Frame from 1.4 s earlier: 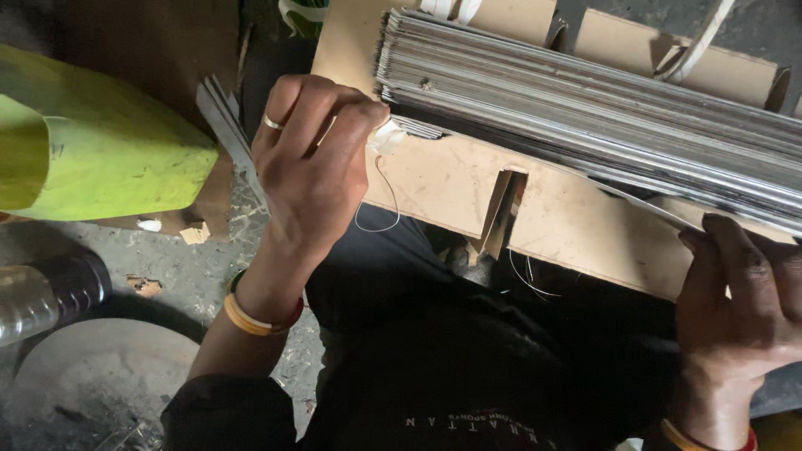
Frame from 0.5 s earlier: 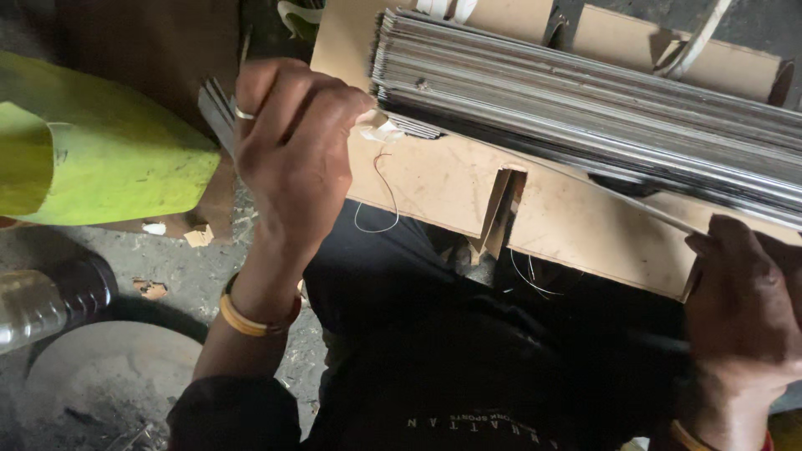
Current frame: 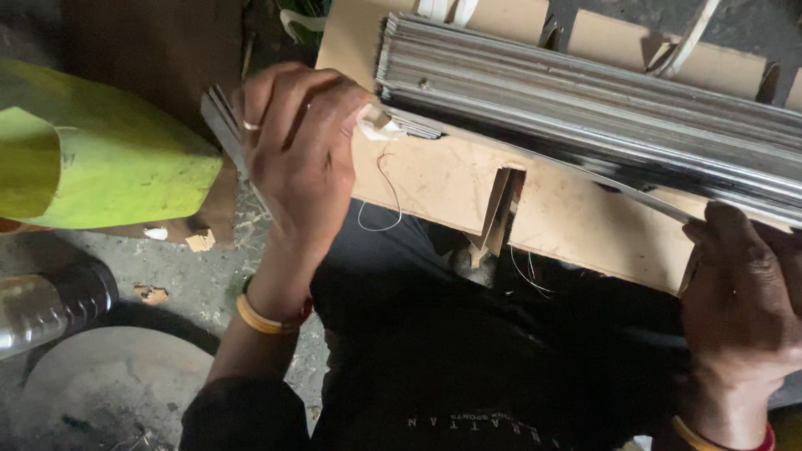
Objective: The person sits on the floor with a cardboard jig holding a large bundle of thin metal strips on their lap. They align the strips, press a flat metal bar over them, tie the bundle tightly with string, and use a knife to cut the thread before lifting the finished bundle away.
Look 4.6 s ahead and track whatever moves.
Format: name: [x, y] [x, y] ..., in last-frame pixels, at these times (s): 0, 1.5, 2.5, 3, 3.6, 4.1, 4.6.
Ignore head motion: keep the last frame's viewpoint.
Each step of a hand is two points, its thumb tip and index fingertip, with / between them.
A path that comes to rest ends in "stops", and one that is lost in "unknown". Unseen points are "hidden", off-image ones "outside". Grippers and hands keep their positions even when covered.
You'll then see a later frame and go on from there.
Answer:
thin metal strip: [589, 175] [602, 176] [595, 177] [595, 179] [597, 182] [603, 174] [606, 180]
left hand: [361, 103]/[357, 101] [441, 137]/[440, 139] [457, 138]/[454, 148] [444, 142]/[461, 141] [438, 140]/[460, 137] stops
right hand: [711, 247]/[717, 230] [700, 206]/[705, 220] [720, 226]/[713, 227] [724, 230]/[715, 228] [720, 227]/[713, 221] [724, 230]/[717, 223] [710, 233]/[710, 226]

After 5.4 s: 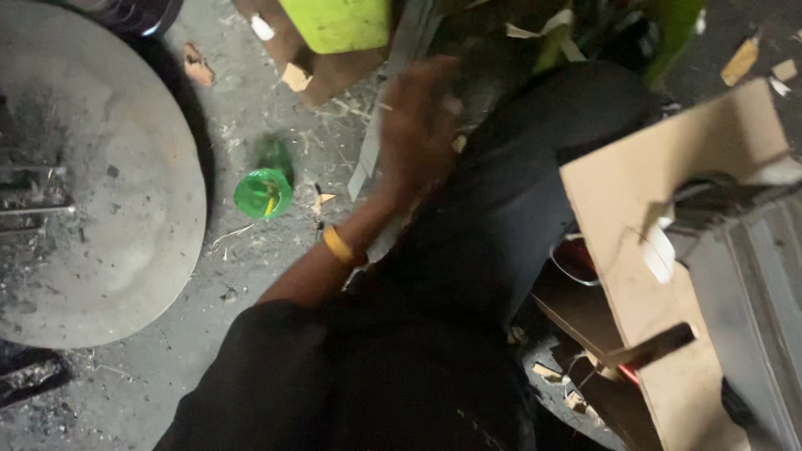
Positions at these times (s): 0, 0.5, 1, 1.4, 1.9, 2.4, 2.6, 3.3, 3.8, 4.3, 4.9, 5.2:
small bunch of notched metal strips: [386, 106] [384, 101] hidden hidden hidden [698, 390] [559, 410] [603, 383] [614, 382] [631, 383] stops
left hand: [441, 108]/[440, 68] [397, 121]/[368, 92] [615, 270]/[639, 231] outside outside outside [563, 390]/[636, 413] [563, 371]/[632, 349] [588, 397]/[650, 375] [610, 396]/[667, 376] [596, 393]/[662, 366] [615, 398]/[666, 371]

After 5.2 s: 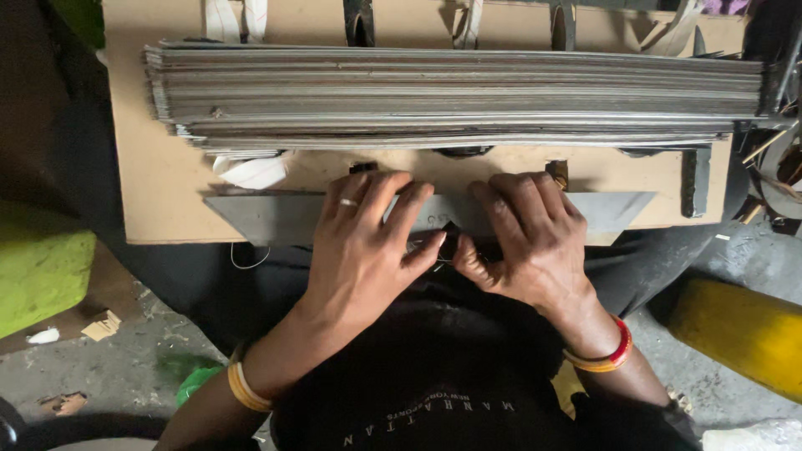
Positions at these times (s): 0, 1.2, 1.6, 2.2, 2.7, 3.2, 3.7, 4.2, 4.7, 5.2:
thin metal strip: hidden [472, 198] [486, 160] [480, 165] [482, 173] [482, 161] [468, 155] [453, 160] [458, 155] [456, 152]
left hand: [439, 235]/[423, 186] [394, 213]/[401, 187] [413, 174]/[428, 145] [434, 171]/[463, 146] [441, 180]/[466, 155] [460, 170]/[483, 141] [429, 161]/[444, 150] [438, 152]/[438, 165] [441, 163]/[442, 171] [420, 165]/[433, 159]
right hand: [461, 230]/[478, 185] [643, 188]/[638, 178] [686, 149]/[687, 156] [690, 165]/[695, 161] [694, 165]/[694, 161] [703, 165]/[702, 159] [690, 172]/[674, 160] [678, 177]/[656, 167] stops

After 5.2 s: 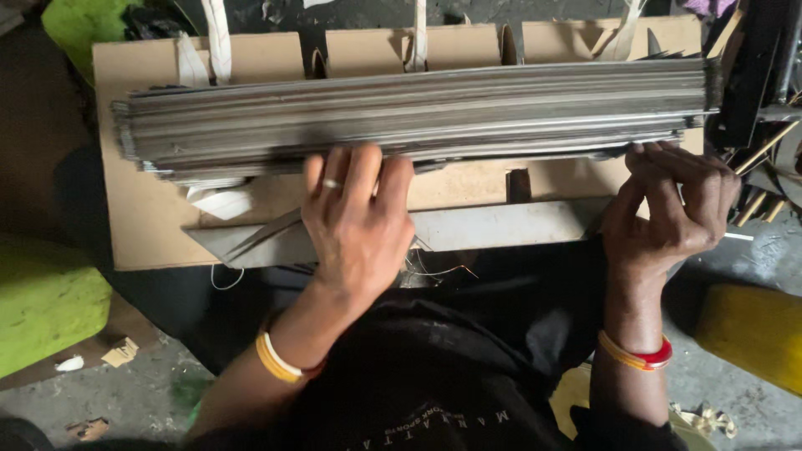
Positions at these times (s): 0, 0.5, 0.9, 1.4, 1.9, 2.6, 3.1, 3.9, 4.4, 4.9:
left hand: [387, 183]/[395, 176] [387, 168]/[395, 163] [376, 174]/[378, 160] [349, 173]/[349, 187] [381, 195]/[376, 182] [418, 249]/[402, 199] [423, 244]/[397, 201] [418, 248]/[395, 210] [420, 246]/[398, 202] [416, 252]/[401, 203]
right hand: [652, 179]/[629, 169] [648, 175]/[626, 162] [644, 173]/[629, 168] [636, 187]/[623, 167] [648, 176]/[632, 171] [446, 245]/[451, 200] [442, 241]/[464, 198] [444, 249]/[452, 205] [447, 248]/[451, 201] [446, 255]/[454, 206]

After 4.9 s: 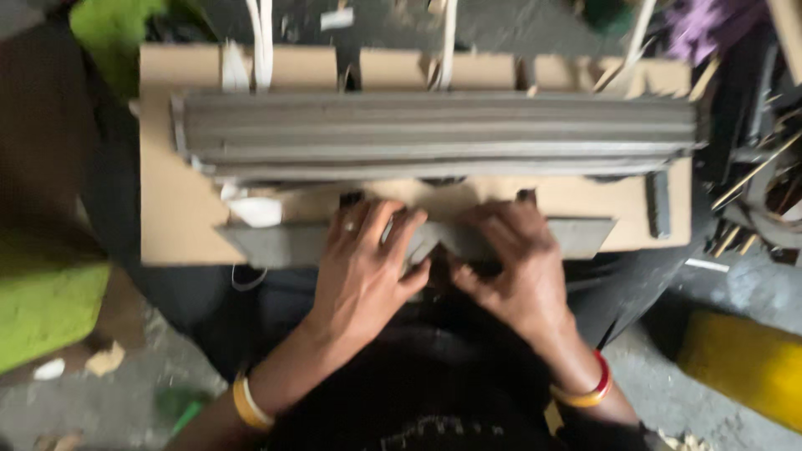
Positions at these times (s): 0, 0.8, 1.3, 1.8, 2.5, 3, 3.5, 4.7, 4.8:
small bunch of notched metal strips: [435, 234] [453, 238] [455, 242] [430, 239] stops
thin metal strip: hidden hidden [470, 226] [438, 179] [433, 197] [428, 189] [432, 190] [439, 182] [450, 180]
left hand: [427, 261]/[416, 214] [448, 257]/[435, 214] [439, 251]/[453, 224] [222, 212]/[200, 192] [246, 204]/[225, 185] [246, 192]/[228, 190] [244, 193]/[224, 188] [403, 205]/[404, 185] [423, 191]/[430, 168]
right hand: [456, 266]/[467, 219] [466, 262]/[474, 212] [500, 233]/[510, 235] [532, 225]/[534, 216] [508, 222]/[517, 217] [481, 206]/[486, 198] [471, 200]/[476, 187] [493, 178]/[505, 184] [492, 183]/[501, 185]

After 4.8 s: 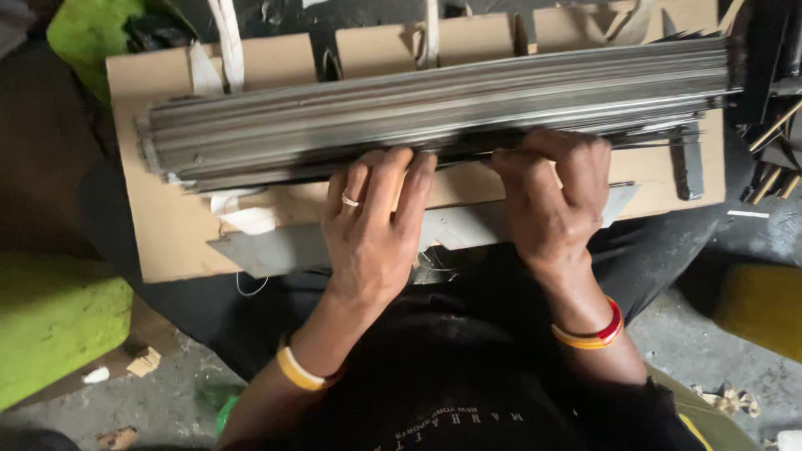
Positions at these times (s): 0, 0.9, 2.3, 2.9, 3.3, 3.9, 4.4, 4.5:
knife with black handle: [684, 145] hidden [559, 195] [563, 170] [602, 117] [656, 45] [673, 31] [673, 31]
thin metal strip: [449, 160] [446, 164] [444, 162] [443, 164] [443, 159] [437, 155] stops
left hand: [420, 176]/[424, 151] [415, 156]/[413, 159] [414, 150]/[409, 166] [417, 160]/[407, 168] [410, 166]/[413, 165] [290, 182]/[295, 176] [293, 182]/[304, 178] [304, 181]/[311, 177]
right hand: [496, 158]/[505, 160] [734, 215]/[729, 214] [609, 211]/[610, 226] [635, 159]/[616, 171] [754, 186]/[754, 175] [637, 88]/[630, 68] [572, 145]/[565, 149] [572, 144]/[563, 147]

